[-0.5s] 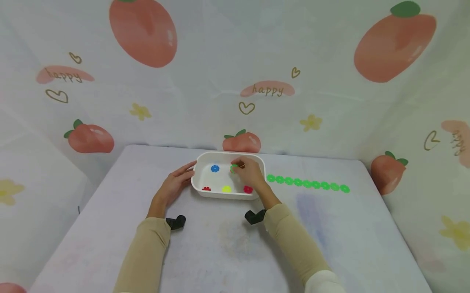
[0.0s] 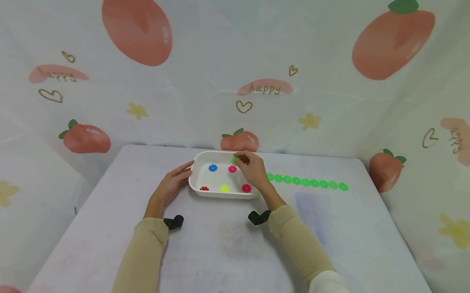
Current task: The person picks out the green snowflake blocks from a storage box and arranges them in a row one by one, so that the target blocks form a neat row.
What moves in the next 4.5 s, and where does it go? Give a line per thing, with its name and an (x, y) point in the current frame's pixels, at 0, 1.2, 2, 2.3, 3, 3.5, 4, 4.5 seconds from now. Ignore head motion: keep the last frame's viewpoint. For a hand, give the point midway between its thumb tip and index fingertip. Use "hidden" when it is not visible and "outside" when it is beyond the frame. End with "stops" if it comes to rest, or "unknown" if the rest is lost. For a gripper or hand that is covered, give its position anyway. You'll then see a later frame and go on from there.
green snowflake block: (236, 160) (274, 159) (301, 164) (313, 166) (341, 176) (352, 184) (354, 188) (352, 189)
right hand: (232, 159) (274, 156) (301, 162) (314, 164) (343, 173) (356, 183) (359, 188) (359, 187)

